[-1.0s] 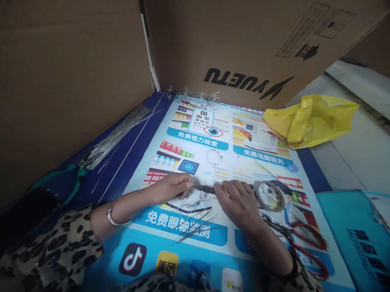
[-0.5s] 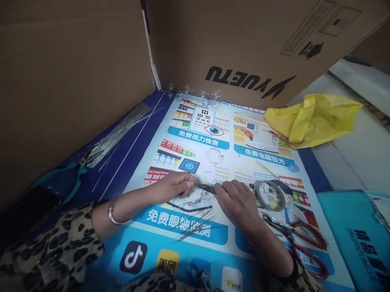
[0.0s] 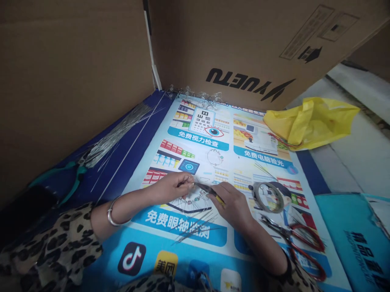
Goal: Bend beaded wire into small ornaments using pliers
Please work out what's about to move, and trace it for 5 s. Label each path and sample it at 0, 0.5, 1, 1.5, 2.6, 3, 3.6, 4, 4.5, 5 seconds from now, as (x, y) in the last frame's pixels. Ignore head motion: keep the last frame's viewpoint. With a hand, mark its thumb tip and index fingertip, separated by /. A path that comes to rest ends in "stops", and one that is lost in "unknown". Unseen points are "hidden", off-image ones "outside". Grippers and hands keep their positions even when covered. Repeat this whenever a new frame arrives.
yellow-handled needle-nose pliers: (211, 192) (212, 191) (211, 191) (211, 191) (211, 193) (213, 192) (212, 193) (212, 193) (211, 194) (219, 187)
right hand: (209, 195)/(211, 193) (213, 194)/(213, 189) (215, 193)/(214, 190) (213, 194)/(215, 193) (215, 194)/(215, 195) (210, 195)/(212, 194) (211, 196)/(211, 194) (212, 196)/(214, 195) (209, 196)/(213, 198) (217, 190)/(218, 187)

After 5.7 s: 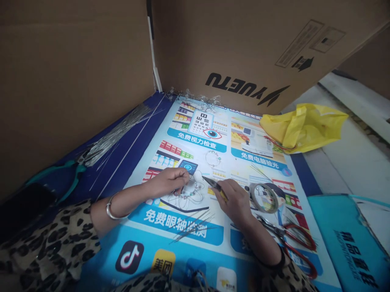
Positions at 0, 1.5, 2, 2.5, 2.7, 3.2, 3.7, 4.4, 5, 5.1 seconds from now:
left hand: (188, 180)/(186, 184) (192, 176)/(187, 175) (188, 173)/(186, 173) stops

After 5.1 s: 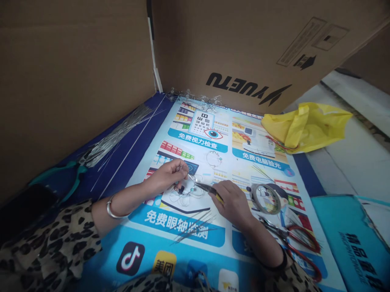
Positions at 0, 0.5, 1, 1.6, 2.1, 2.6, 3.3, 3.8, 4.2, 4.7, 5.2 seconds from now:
beaded wire ornament: (187, 183) (187, 184) (188, 188) (188, 188) (188, 188) (188, 189) (186, 190) stops
left hand: (189, 172)/(187, 173) (189, 172)/(186, 172) (190, 178)/(189, 178) (190, 179)/(188, 180) (191, 177)/(187, 179) (191, 178)/(188, 179) (191, 179)/(188, 181) stops

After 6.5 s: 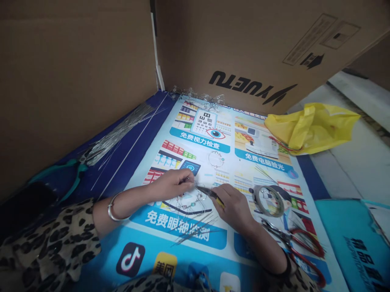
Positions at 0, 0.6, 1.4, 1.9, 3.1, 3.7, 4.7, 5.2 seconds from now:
yellow-handled needle-nose pliers: (212, 194) (213, 194) (215, 190) (217, 189) (213, 180) stops
beaded wire ornament: (190, 195) (189, 194) (189, 189) (191, 191) (196, 184) stops
left hand: (192, 185)/(191, 186) (193, 183)/(191, 185) (191, 176)/(189, 180) (194, 183)/(193, 183) (199, 177)/(197, 183) (198, 176)/(196, 183) (198, 177)/(200, 180) (196, 175)/(197, 179)
right hand: (213, 197)/(212, 194) (213, 196)/(212, 193) (213, 195)/(213, 190) (214, 193)/(214, 188) (209, 182)/(210, 179) (212, 184)/(211, 180) stops

